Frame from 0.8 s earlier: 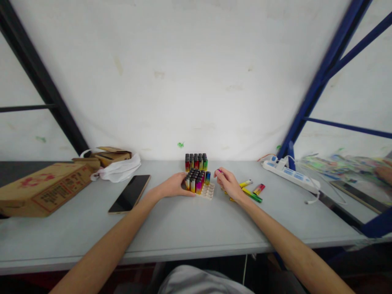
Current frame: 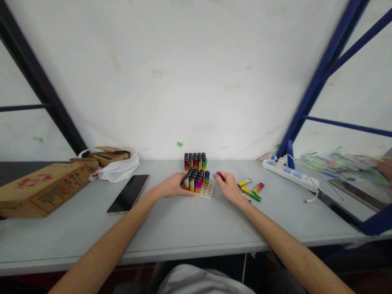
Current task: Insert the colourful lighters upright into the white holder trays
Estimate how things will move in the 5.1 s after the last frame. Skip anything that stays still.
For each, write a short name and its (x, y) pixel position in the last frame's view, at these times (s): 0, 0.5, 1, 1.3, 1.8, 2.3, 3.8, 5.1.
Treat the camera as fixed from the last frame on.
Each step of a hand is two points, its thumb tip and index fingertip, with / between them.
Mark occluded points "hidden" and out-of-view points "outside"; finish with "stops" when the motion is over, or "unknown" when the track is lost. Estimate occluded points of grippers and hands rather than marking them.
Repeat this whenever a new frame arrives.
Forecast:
pink and gold lighter: (221, 176) (221, 176) (217, 173) (212, 179) (206, 178) stops
silver and gold lighter: (244, 183) (244, 183) (244, 183) (244, 183) (244, 183) (244, 183) (217, 171) (218, 172)
right hand: (213, 174)/(220, 184) (214, 175)/(220, 183) (214, 172)/(215, 178) (210, 176)/(215, 182) (206, 182)/(210, 185) (247, 184)/(240, 179) (211, 169)/(217, 179) (213, 171)/(216, 179)

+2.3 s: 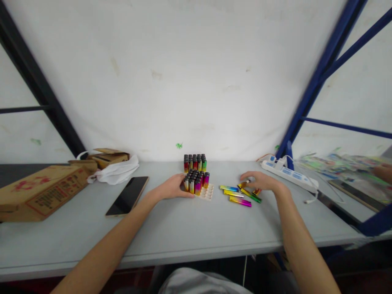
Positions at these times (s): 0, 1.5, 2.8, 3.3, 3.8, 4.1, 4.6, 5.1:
silver and gold lighter: (244, 184) (217, 173) (218, 173) (210, 181) (206, 183) stops
blue and gold lighter: (230, 189) (230, 189) (230, 189) (230, 189) (230, 189) (230, 189) (227, 183) (225, 176)
right hand: (247, 185)/(240, 181) (211, 170)/(217, 181) (212, 172)/(216, 180) (208, 179)/(215, 186) (204, 184)/(208, 185) (213, 179)/(214, 184) (224, 183)/(224, 183) (220, 169)/(223, 177)

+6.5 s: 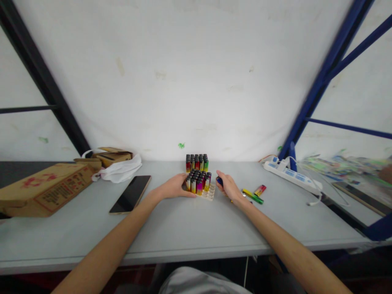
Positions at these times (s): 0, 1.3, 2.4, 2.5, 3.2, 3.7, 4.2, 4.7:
blue and gold lighter: (219, 180) (213, 184) (207, 184) stops
green and gold lighter: (254, 197) (254, 197) (254, 197) (254, 197) (251, 195) (252, 190) (230, 162) (220, 172)
right hand: (217, 170)/(221, 187) (211, 178)/(216, 183) (204, 187)/(210, 188) (202, 189)/(210, 193) (257, 198)/(255, 195) (258, 189)/(252, 188) (234, 151)/(229, 157) (220, 161)/(217, 176)

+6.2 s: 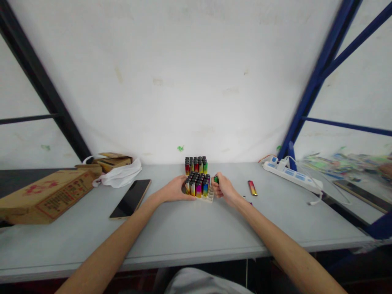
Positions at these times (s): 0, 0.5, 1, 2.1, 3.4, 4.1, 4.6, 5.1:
green and gold lighter: (217, 180) (214, 178) (206, 186) (205, 191) stops
silver and gold lighter: (232, 194) (232, 194) (232, 194) (232, 194) (217, 176) (219, 177) stops
right hand: (213, 176)/(218, 184) (213, 170)/(210, 173) (208, 184)/(208, 182) (237, 191)/(236, 190) (211, 174)/(218, 185) (213, 176)/(222, 185) stops

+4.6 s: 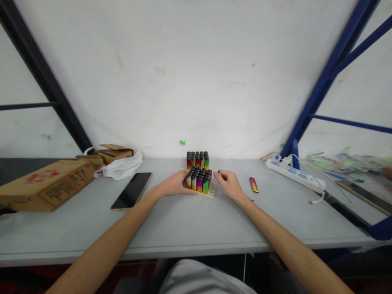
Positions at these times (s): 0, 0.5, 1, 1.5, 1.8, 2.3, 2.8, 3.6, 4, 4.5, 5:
silver and gold lighter: (220, 174) (221, 174) (217, 177) (214, 178) stops
red and gold lighter: (254, 185) (254, 185) (254, 185) (254, 185) (252, 182) (251, 179) (228, 166) (227, 174) stops
right hand: (214, 172)/(224, 182) (217, 174)/(223, 181) (215, 171)/(219, 179) (213, 178)/(216, 182) (224, 171)/(223, 173) (243, 175)/(245, 178) (223, 165)/(225, 172) (222, 174)/(228, 181) (219, 170)/(227, 180) (222, 174)/(227, 180) (220, 171)/(224, 179)

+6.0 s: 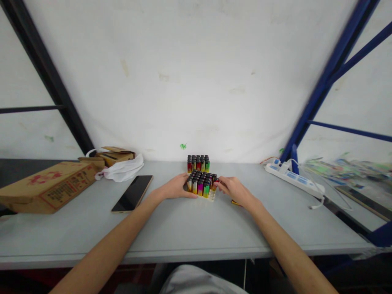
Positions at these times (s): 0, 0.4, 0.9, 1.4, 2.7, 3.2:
purple and gold lighter: (237, 203) (237, 203) (244, 192) (227, 169) (225, 180) (227, 181)
right hand: (215, 184)/(218, 189) (235, 191)/(236, 193) (244, 194)/(243, 190) (222, 164)/(220, 167) (216, 176)/(223, 187) (219, 179)/(225, 187)

